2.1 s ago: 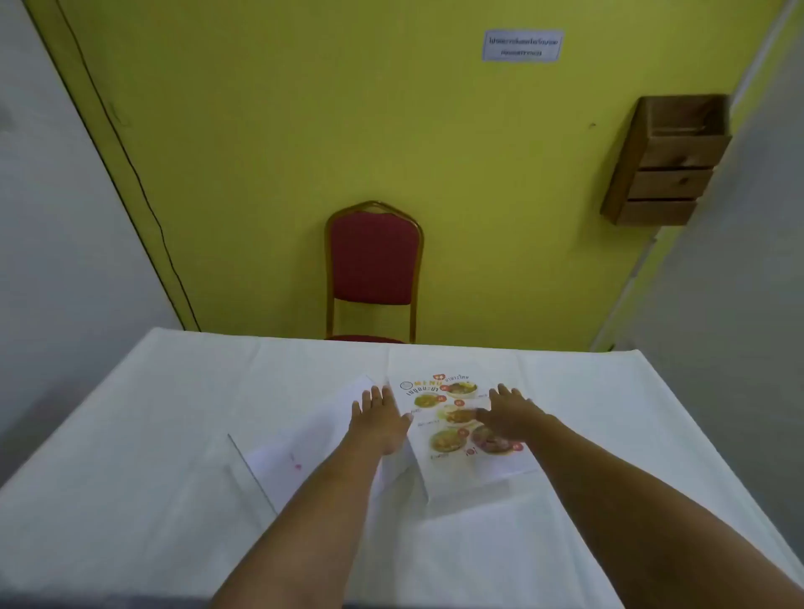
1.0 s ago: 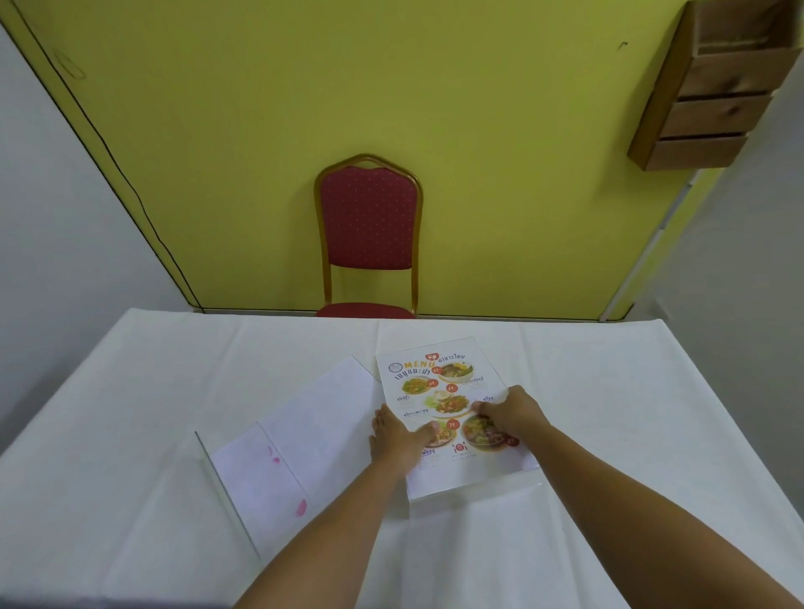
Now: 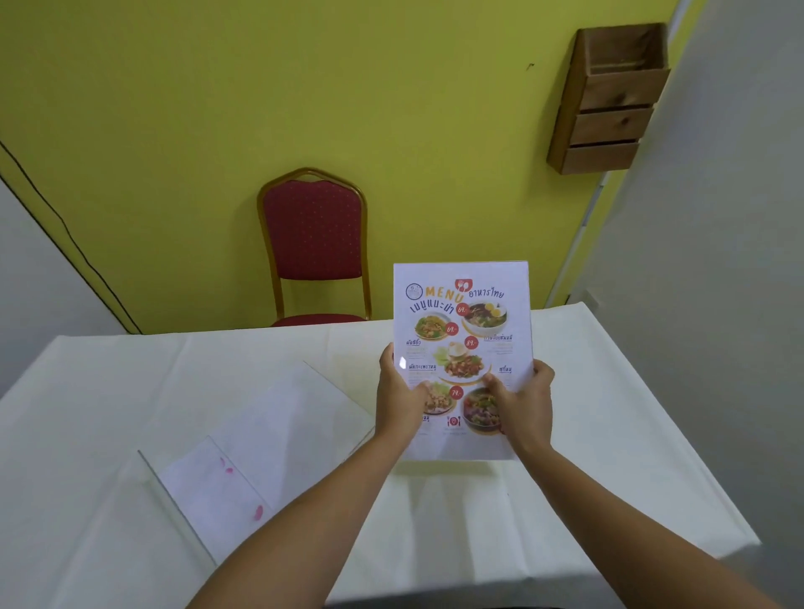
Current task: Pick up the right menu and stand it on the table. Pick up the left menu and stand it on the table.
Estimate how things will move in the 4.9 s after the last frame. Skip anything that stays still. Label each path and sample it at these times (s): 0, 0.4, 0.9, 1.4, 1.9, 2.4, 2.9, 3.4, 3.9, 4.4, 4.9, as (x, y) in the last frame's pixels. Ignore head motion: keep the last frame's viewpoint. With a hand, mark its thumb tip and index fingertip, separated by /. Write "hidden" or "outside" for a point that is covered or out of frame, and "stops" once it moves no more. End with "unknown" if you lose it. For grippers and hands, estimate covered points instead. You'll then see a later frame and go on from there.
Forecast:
Thai food menu stand: (461, 364) (469, 371) (463, 381) (465, 372) (460, 384) stops
Chinese food menu stand: (261, 457) (261, 457) (261, 457) (261, 457) (261, 457) (261, 457) (260, 453) (250, 384) (265, 354) (185, 359) (142, 376)
left hand: (425, 383)/(395, 346) (428, 387)/(399, 350) (420, 391)/(390, 352) (417, 391)/(389, 350) (366, 414)/(346, 377) (256, 413)/(233, 397) (257, 391)/(236, 403) (215, 347)/(215, 373) (250, 335)/(248, 345) (200, 272)/(170, 255) (164, 317)/(100, 279)
right hand: (487, 374)/(525, 365) (490, 388)/(527, 379) (485, 404)/(521, 399) (494, 398)/(529, 382) (415, 464)/(464, 433) (281, 478)/(338, 452) (273, 477)/(342, 450) (288, 405)/(317, 371) (318, 372)/(325, 324) (227, 382)/(241, 328) (161, 397)/(160, 355)

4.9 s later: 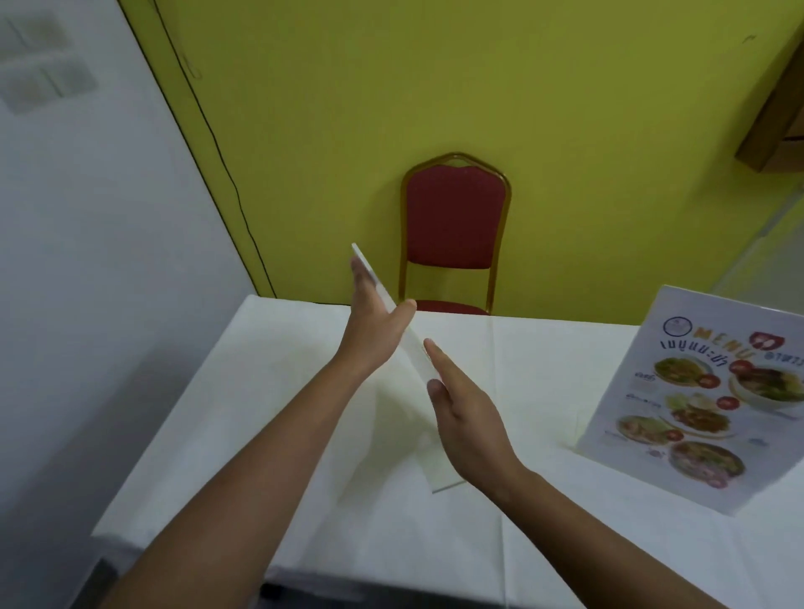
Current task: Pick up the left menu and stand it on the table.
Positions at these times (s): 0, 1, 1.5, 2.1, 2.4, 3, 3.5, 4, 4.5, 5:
Chinese food menu stand: (417, 354) (403, 351) (486, 354) (486, 373) (483, 371) (477, 368) (411, 315) (309, 292) (275, 298) (272, 301)
left hand: (413, 296)/(356, 252) (369, 314)/(335, 276) (449, 331)/(423, 294) (467, 375)/(414, 334) (465, 402)/(412, 366) (458, 404)/(428, 384) (393, 357)/(361, 345) (278, 325)/(256, 318) (244, 323)/(222, 319) (243, 328)/(222, 326)
right hand: (429, 377)/(424, 335) (426, 343)/(462, 341) (521, 364)/(551, 365) (520, 381)/(553, 370) (505, 412)/(547, 382) (512, 416)/(541, 392) (445, 351)/(470, 323) (334, 313)/(352, 291) (297, 310)/(313, 289) (300, 313)/(312, 296)

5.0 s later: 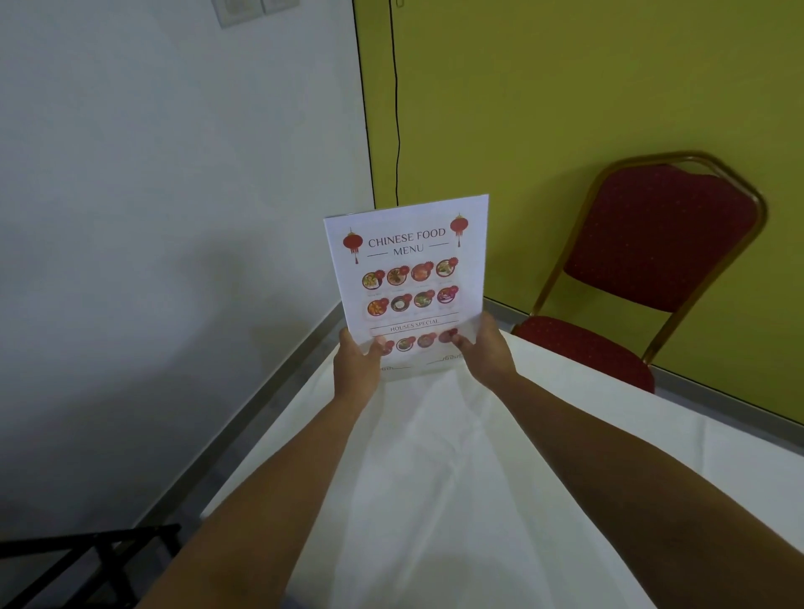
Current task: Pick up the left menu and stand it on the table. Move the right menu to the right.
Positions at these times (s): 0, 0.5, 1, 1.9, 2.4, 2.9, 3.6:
left hand: (386, 337)/(363, 323) (404, 395)/(363, 380) (619, 585)/(577, 514) outside outside outside outside
right hand: (451, 335)/(468, 316) (488, 398)/(519, 368) outside/(709, 579) outside outside outside outside

